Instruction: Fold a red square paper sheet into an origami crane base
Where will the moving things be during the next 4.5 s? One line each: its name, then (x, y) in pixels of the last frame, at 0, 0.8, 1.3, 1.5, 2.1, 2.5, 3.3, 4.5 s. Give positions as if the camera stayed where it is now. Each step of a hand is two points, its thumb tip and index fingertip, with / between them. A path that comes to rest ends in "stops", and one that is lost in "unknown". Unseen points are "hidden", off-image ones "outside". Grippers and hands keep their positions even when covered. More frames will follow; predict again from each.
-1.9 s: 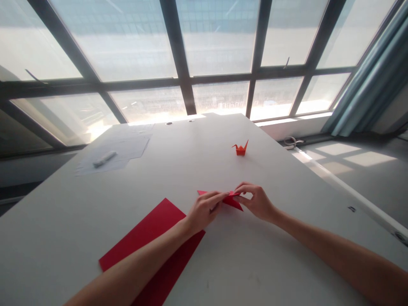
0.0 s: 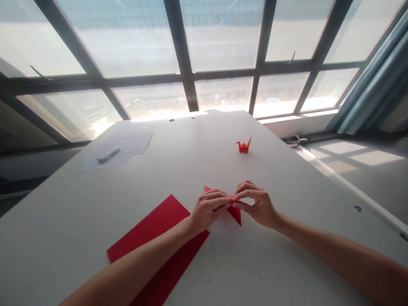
partly folded red paper: (231, 207) (231, 205) (229, 194) stops
left hand: (230, 204)/(236, 201) (230, 206)/(237, 199) (230, 209)/(237, 200) (230, 213)/(237, 200) (229, 212)/(236, 199) (225, 218)/(237, 201) (224, 217)/(236, 202) (227, 207)/(230, 188)
right hand: (234, 204)/(234, 203) (237, 204)/(235, 205) (245, 202)/(245, 205) (248, 197)/(243, 197) (245, 215)/(235, 201) (245, 215)/(234, 201) (251, 210)/(242, 201) (240, 210)/(230, 202)

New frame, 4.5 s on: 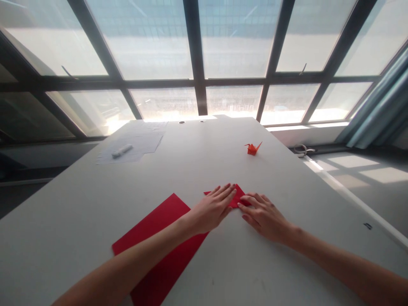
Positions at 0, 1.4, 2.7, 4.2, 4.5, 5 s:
partly folded red paper: (233, 196) (233, 195) (232, 196) (232, 196) (230, 199) (225, 199)
orange origami crane: (252, 150) (216, 154) (213, 156) (226, 159) (219, 160) (197, 169)
left hand: (232, 211)/(236, 193) (232, 214)/(237, 197) (232, 214)/(237, 198) (232, 214)/(237, 197) (229, 201)/(232, 203) (203, 169)/(200, 165)
right hand: (245, 215)/(236, 207) (221, 158)/(218, 156) (218, 157)/(220, 155) (227, 160)/(230, 160) (223, 161)/(223, 159) (212, 176)/(205, 173)

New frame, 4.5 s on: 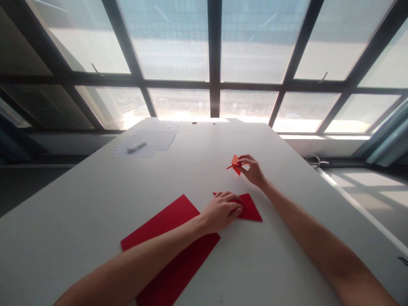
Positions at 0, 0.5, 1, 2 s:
orange origami crane: (237, 165) (218, 172) (220, 178) (221, 178)
left hand: (242, 209)/(245, 211) (217, 172)/(213, 167) (218, 173)/(222, 175) (221, 178)/(221, 176)
right hand: (237, 165)/(237, 163) (225, 180)/(219, 176) (226, 178)/(224, 176) (224, 178)/(223, 177)

